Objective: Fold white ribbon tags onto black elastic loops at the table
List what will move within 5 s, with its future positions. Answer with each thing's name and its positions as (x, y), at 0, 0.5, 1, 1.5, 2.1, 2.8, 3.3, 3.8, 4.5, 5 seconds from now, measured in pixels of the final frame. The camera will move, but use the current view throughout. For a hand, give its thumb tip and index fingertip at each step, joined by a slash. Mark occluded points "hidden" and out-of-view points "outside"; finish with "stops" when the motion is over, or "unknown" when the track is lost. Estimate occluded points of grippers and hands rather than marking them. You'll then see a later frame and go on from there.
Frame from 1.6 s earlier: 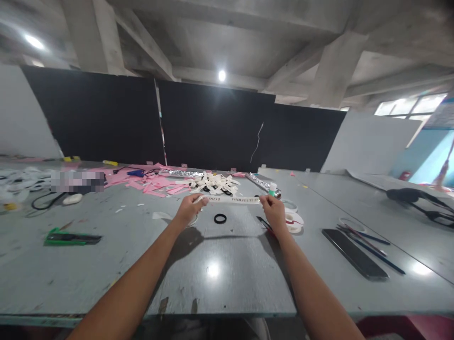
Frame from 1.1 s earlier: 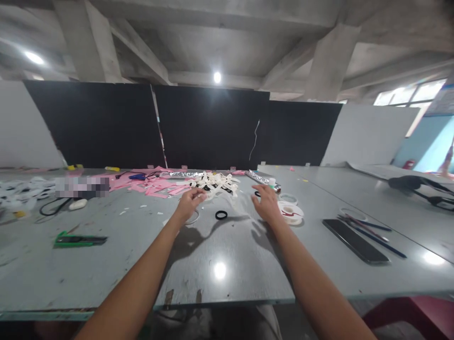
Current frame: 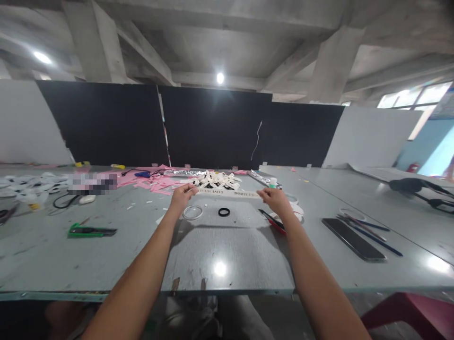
white printed ribbon strip: (227, 194) (220, 205) (221, 197) (223, 182) (230, 194) (227, 209) (221, 215) (218, 213) (212, 229) (225, 226)
left hand: (199, 189)/(197, 191) (221, 205)/(220, 205) (208, 193)/(201, 201) (210, 193)/(214, 198) (228, 216)/(226, 223) (221, 212)/(216, 214) (221, 208)/(221, 203) (218, 196)/(215, 190) (223, 192)/(235, 195) (227, 196)/(240, 200)
right hand: (258, 192)/(262, 201) (221, 208)/(221, 208) (239, 188)/(243, 199) (244, 183)/(244, 189) (254, 179)/(254, 189) (238, 196)/(243, 199) (221, 205)/(225, 211) (219, 204)/(221, 207) (215, 212)/(216, 219) (224, 226)/(217, 241)

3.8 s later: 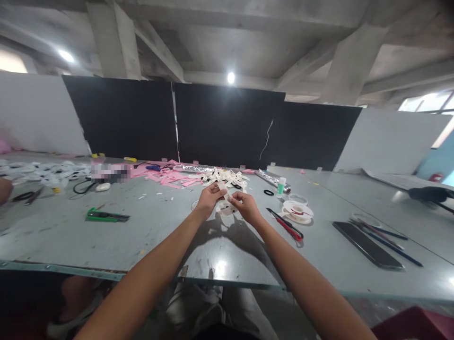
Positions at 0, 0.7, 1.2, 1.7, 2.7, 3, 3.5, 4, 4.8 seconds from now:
white printed ribbon strip: (227, 208) (224, 220) (238, 217) (244, 216) (246, 219) (243, 228) (228, 208) (225, 207) (228, 204)
left hand: (228, 191)/(225, 185) (235, 185)/(247, 189) (241, 187)/(254, 193) (250, 189)/(260, 192) (254, 192)/(265, 200) (245, 182)/(256, 187) (208, 160)/(215, 160) (198, 173)/(204, 170) (237, 188)/(235, 192)
right hand: (228, 199)/(230, 203) (227, 203)/(227, 210) (236, 217)/(228, 231) (238, 222)/(232, 236) (243, 223)/(235, 233) (240, 228)/(235, 242) (247, 240)/(245, 252) (251, 224)/(249, 238) (242, 181)/(243, 186)

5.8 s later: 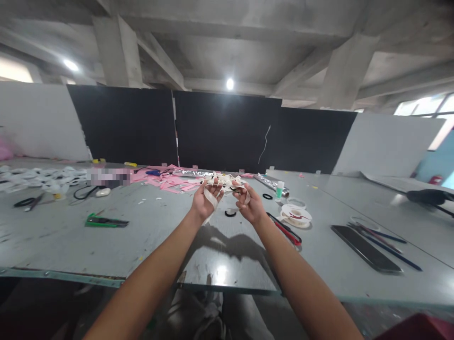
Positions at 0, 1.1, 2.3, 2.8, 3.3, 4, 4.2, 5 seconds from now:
white printed ribbon strip: (216, 196) (223, 199) (223, 199) (219, 204) (231, 201) (219, 198) (220, 198) (227, 202)
left hand: (207, 181)/(210, 184) (220, 184)/(220, 191) (215, 181)/(217, 184) (208, 183)/(215, 186) (227, 201)/(229, 203) (210, 182)/(210, 189) (212, 183)/(212, 189) (223, 192)/(222, 191)
right hand: (244, 183)/(243, 190) (231, 189)/(234, 195) (233, 191)/(233, 191) (232, 201)/(229, 195) (241, 195)/(237, 193) (240, 187)/(236, 187) (238, 186)/(234, 188) (233, 191)/(232, 185)

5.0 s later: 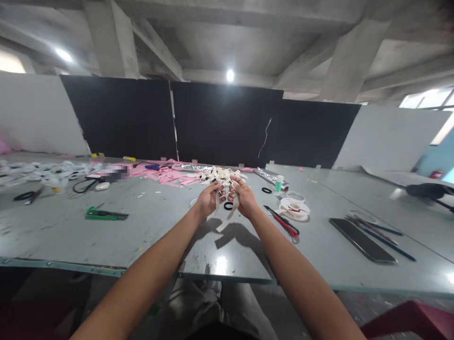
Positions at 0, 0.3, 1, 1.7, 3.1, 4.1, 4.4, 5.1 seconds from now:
left hand: (221, 186)/(220, 184) (221, 185)/(219, 183) (227, 197)/(227, 183) (225, 196)/(225, 186) (217, 183)/(218, 185) (224, 195)/(224, 182) (229, 197)/(225, 180) (225, 194)/(224, 192)
right hand: (232, 184)/(231, 178) (228, 184)/(228, 183) (229, 189)/(228, 190) (228, 186)/(227, 189) (231, 183)/(230, 188) (223, 189)/(223, 191) (228, 188)/(229, 191) (226, 187)/(227, 189)

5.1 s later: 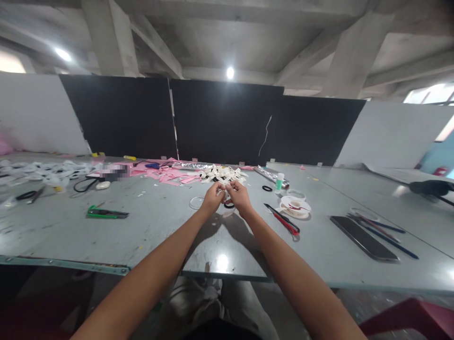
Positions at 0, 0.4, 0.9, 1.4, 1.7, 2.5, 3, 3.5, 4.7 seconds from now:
left hand: (225, 192)/(224, 190) (225, 195)/(224, 191) (224, 192)/(223, 192) (227, 193)/(227, 193) (225, 191)/(226, 194) (219, 189)/(222, 189) (224, 186)/(222, 191) (221, 184)/(221, 187) (224, 187)/(220, 184)

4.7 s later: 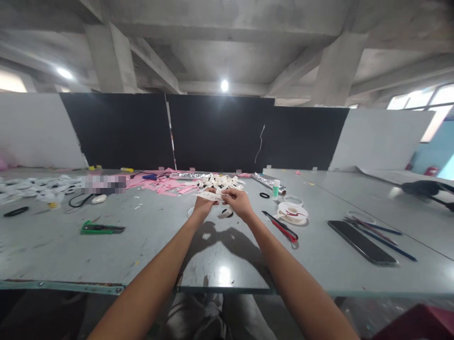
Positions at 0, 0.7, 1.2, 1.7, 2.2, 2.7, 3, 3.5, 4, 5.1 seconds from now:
white printed ribbon strip: (216, 197) (210, 197) (210, 203) (209, 203) (208, 204) (214, 196) (218, 198) (221, 198) (218, 198) (213, 200)
right hand: (222, 196)/(221, 193) (225, 195)/(220, 193) (226, 200)/(218, 198) (224, 201)/(218, 200) (223, 200)/(217, 197) (222, 198)/(219, 198) (222, 200)/(222, 199) (226, 196)/(230, 193) (230, 191)/(226, 190) (224, 207)/(220, 189)

